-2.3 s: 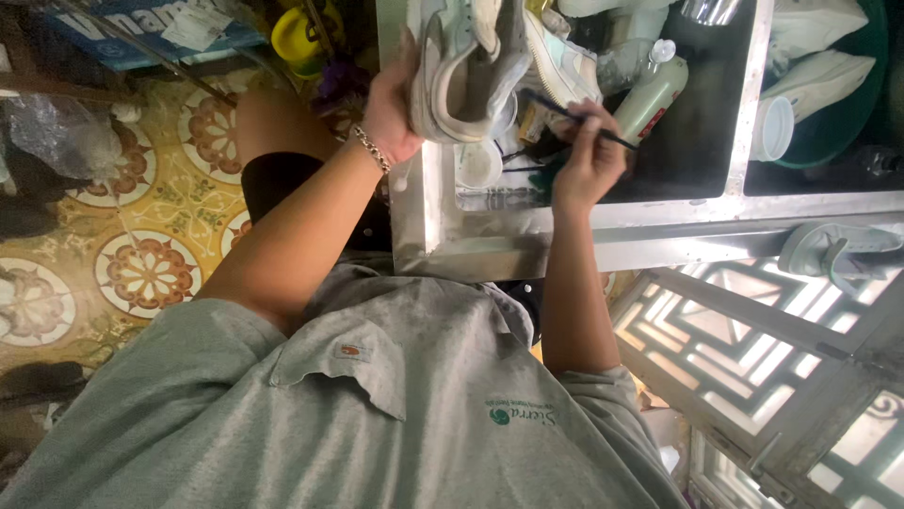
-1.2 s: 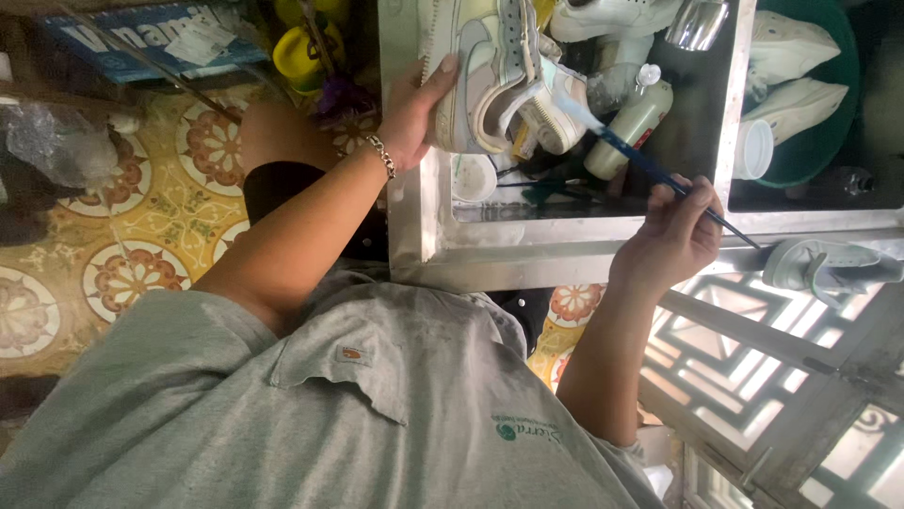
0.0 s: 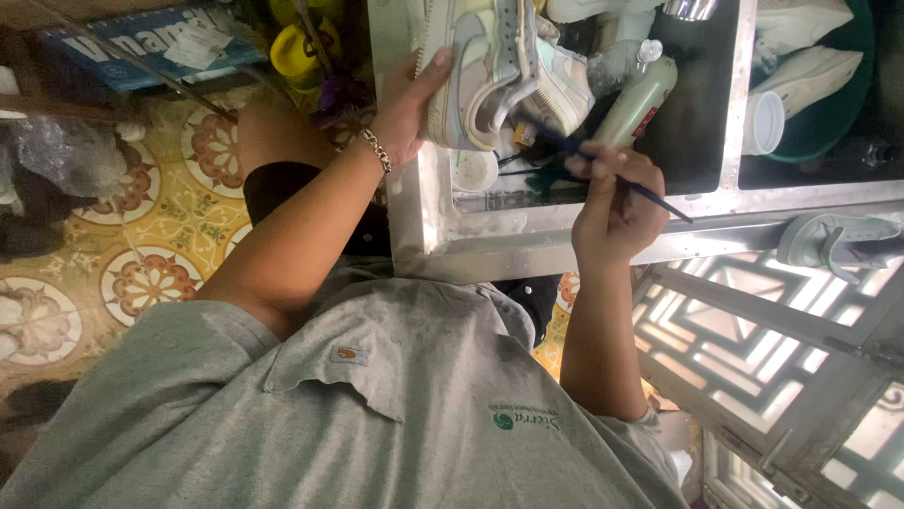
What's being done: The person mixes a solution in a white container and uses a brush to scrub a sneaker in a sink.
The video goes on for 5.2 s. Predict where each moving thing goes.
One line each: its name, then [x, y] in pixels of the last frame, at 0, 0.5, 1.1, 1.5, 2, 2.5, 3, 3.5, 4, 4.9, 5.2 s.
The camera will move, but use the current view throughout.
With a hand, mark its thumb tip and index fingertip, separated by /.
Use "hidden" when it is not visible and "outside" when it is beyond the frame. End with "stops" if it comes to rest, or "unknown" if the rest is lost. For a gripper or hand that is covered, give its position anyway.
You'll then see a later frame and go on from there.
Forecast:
pastel and white sneaker: [477, 62] [474, 62] [448, 59] [450, 47] [462, 45] stops
blue-handled paintbrush: [593, 160] [610, 157] [514, 98] [521, 106] [641, 112] [603, 95] [588, 87] [577, 127] [538, 138] [583, 151] [583, 154]
left hand: [444, 55]/[464, 44] [439, 54]/[464, 48] [386, 48]/[444, 56] [399, 52]/[442, 59] [411, 52]/[453, 62] [403, 54]/[452, 64] [406, 53]/[454, 67] [409, 53]/[463, 65] [408, 53]/[453, 63] [430, 49]/[465, 50] [427, 47]/[463, 41]
right hand: [610, 163]/[612, 165] [625, 168]/[625, 172] [507, 87]/[507, 123] [512, 101]/[505, 115] [712, 148]/[700, 149] [667, 118]/[663, 117] [656, 131]/[657, 132] [612, 169]/[616, 173] [556, 174]/[550, 176] [637, 170]/[641, 170] [640, 172]/[646, 173]

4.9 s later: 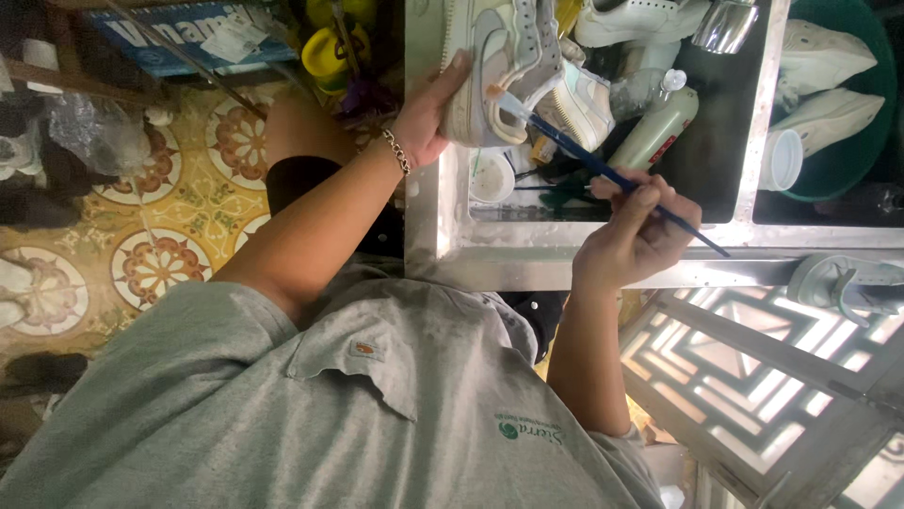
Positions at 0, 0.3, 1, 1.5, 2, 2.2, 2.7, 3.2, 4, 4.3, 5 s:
pastel and white sneaker: [497, 59] [497, 61] [497, 55] [513, 57] [512, 64] [510, 66] [507, 65] [506, 65] [503, 68] [493, 69] [494, 85]
blue-handled paintbrush: [605, 170] [604, 173] [533, 112] [662, 161] [641, 133] [637, 153] [643, 174] [660, 165] [607, 159] [640, 192] [636, 203]
left hand: [462, 59]/[495, 63] [460, 57]/[494, 55] [452, 58]/[468, 54] [479, 67]/[491, 39] [478, 73]/[495, 49] [478, 73]/[491, 51] [473, 68]/[491, 51] [468, 63]/[489, 51] [457, 58]/[486, 59] [442, 58]/[470, 55] [447, 85]/[468, 66]
right hand: [656, 192]/[660, 192] [659, 195]/[664, 196] [537, 112]/[532, 106] [710, 184]/[700, 195] [690, 165]/[687, 162] [692, 176]/[690, 176] [695, 196]/[705, 194] [697, 192]/[705, 201] [662, 191]/[671, 198] [681, 200]/[692, 204] [683, 204]/[697, 214]

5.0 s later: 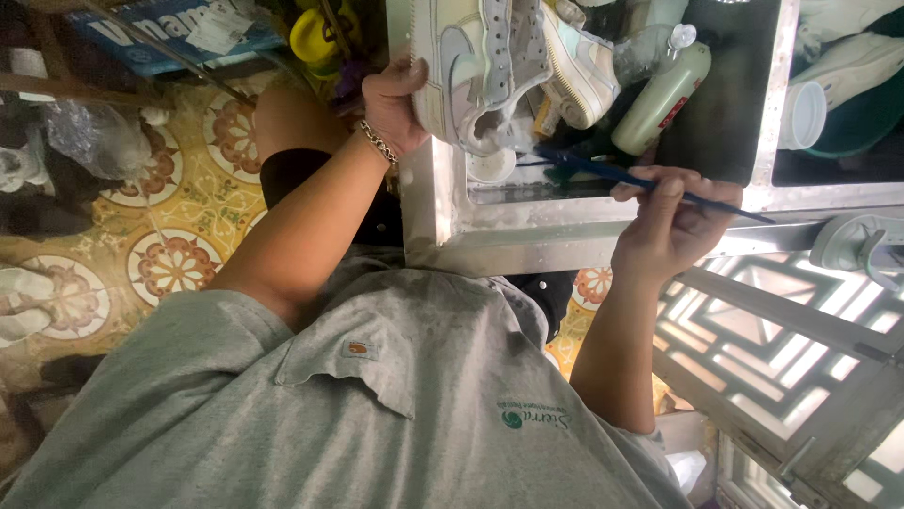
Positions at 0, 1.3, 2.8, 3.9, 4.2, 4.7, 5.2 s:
pastel and white sneaker: [477, 59] [484, 71] [473, 37] [470, 31] [481, 47] [478, 49] [457, 42]
blue-handled paintbrush: [633, 178] [578, 176] [636, 168] [609, 177] [660, 116] [666, 97] [628, 124]
left hand: [428, 64]/[448, 41] [434, 67]/[462, 52] [424, 50]/[449, 39] [416, 49]/[442, 30] [420, 72]/[457, 54] [418, 78]/[447, 72] [405, 68]/[446, 64]
right hand: [684, 176]/[698, 186] [595, 179]/[600, 181] [699, 182]/[702, 194] [656, 192]/[670, 195] [725, 161]/[715, 170] [706, 138]/[718, 144] [665, 153]/[673, 172]

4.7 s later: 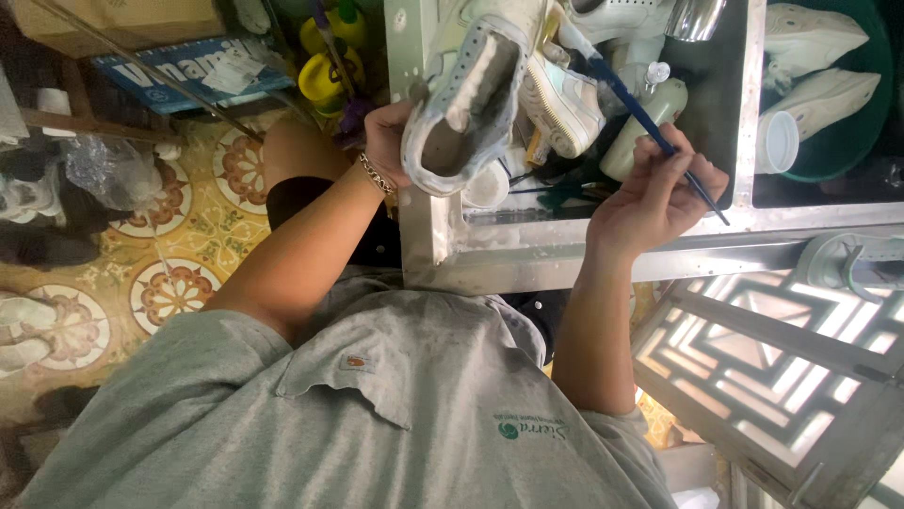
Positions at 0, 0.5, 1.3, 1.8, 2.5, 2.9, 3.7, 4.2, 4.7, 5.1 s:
pastel and white sneaker: [473, 82] [454, 76] [456, 83] [473, 72] [486, 73] [488, 77] [486, 76] [484, 79] [457, 74] [465, 63]
blue-handled paintbrush: [644, 120] [612, 146] [538, 125] [640, 111] [597, 105] [615, 122] [606, 149] [643, 126] [524, 121] [540, 126]
left hand: [419, 108]/[446, 102] [408, 99]/[444, 96] [413, 94]/[442, 74] [421, 80]/[453, 88] [437, 102]/[462, 85] [447, 110]/[462, 91] [440, 108]/[457, 90] [439, 100]/[460, 83] [408, 97]/[441, 74] [413, 74]/[445, 70]
right hand: [683, 156]/[694, 162] [648, 172]/[657, 189] [519, 118]/[531, 126] [689, 149]/[681, 155] [651, 124]/[667, 143] [650, 132]/[671, 151] [625, 149]/[653, 164] [670, 140]/[668, 160] [521, 112]/[528, 116] [537, 118]/[536, 130]

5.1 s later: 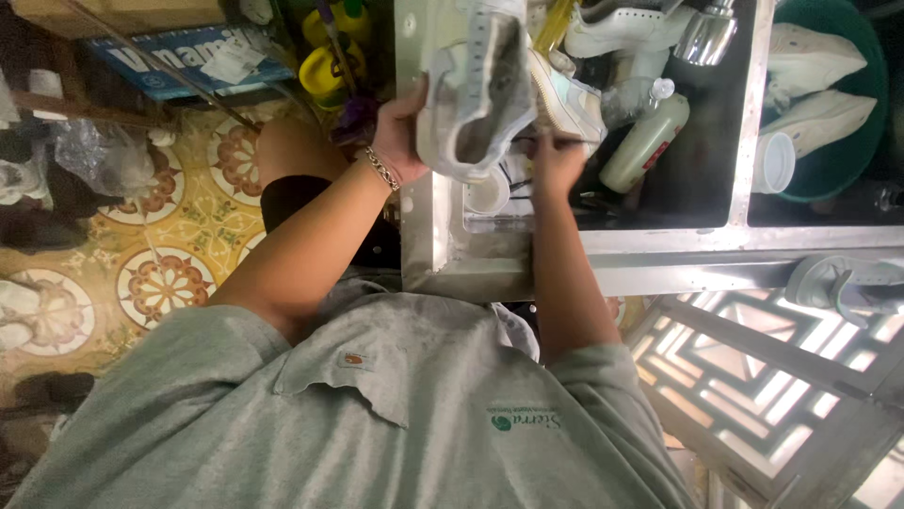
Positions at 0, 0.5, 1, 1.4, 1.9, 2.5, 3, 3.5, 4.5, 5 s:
pastel and white sneaker: [476, 76] [509, 91] [506, 92] [504, 97] [499, 98] [490, 90] [452, 68] [445, 60] [455, 53] [455, 59]
blue-handled paintbrush: [544, 139] [673, 174] [638, 143] [653, 155] [644, 160] [663, 169] [509, 134] [593, 148] [556, 140] [570, 112]
left hand: [423, 85]/[456, 82] [477, 121]/[488, 73] [479, 122]/[483, 66] [476, 123]/[487, 70] [469, 120]/[484, 79] [447, 89]/[468, 84] [415, 88]/[461, 85] [409, 81]/[457, 75] [409, 75]/[459, 71] [412, 78]/[464, 77]
right hand: [542, 130]/[539, 142] [724, 205]/[718, 228] [681, 164]/[689, 181] [694, 175]/[702, 193] [678, 189]/[695, 206] [702, 199]/[699, 216] [519, 128]/[521, 129] [628, 155]/[631, 169] [595, 146]/[608, 160] [617, 140]/[623, 153]

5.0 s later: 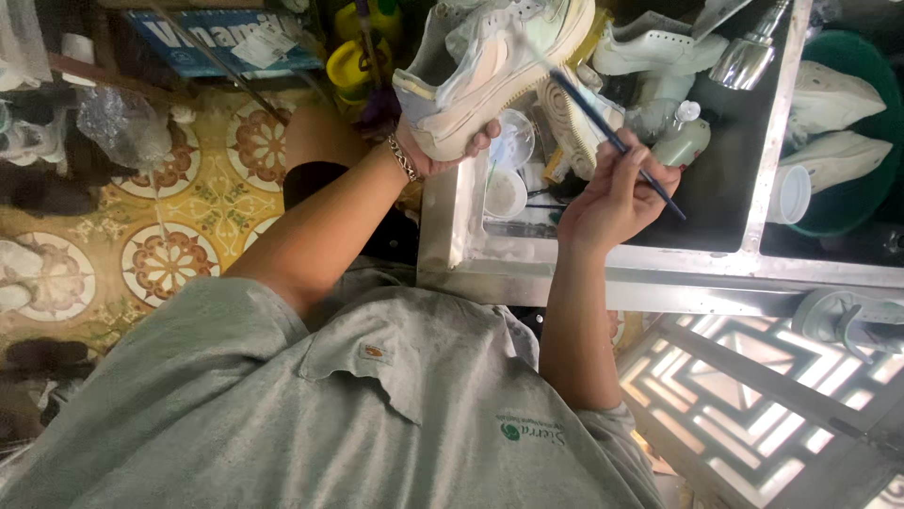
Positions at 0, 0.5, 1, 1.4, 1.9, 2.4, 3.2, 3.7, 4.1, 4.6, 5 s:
pastel and white sneaker: [489, 64] [486, 65] [495, 65] [504, 69] [491, 72] [502, 67] [496, 71] [492, 68] [477, 69] [474, 98] [475, 88]
blue-handled paintbrush: [599, 124] [619, 127] [582, 152] [605, 147] [620, 160] [531, 148] [613, 188] [617, 193] [643, 184] [538, 139] [545, 148]
left hand: [445, 78]/[495, 82] [453, 79]/[503, 88] [452, 82]/[503, 92] [455, 82]/[507, 94] [459, 89]/[509, 105] [463, 85]/[516, 101] [447, 65]/[476, 61] [444, 62]/[481, 62] [449, 68]/[492, 74] [443, 120]/[481, 138] [444, 124]/[480, 148]
right hand: [643, 156]/[647, 169] [653, 166]/[662, 187] [620, 193]/[634, 210] [650, 183]/[661, 198] [656, 171]/[655, 184] [518, 145]/[529, 142] [669, 197]/[674, 209] [658, 200]/[664, 213] [673, 213]/[685, 222] [553, 135]/[553, 136] [561, 143]/[563, 148]

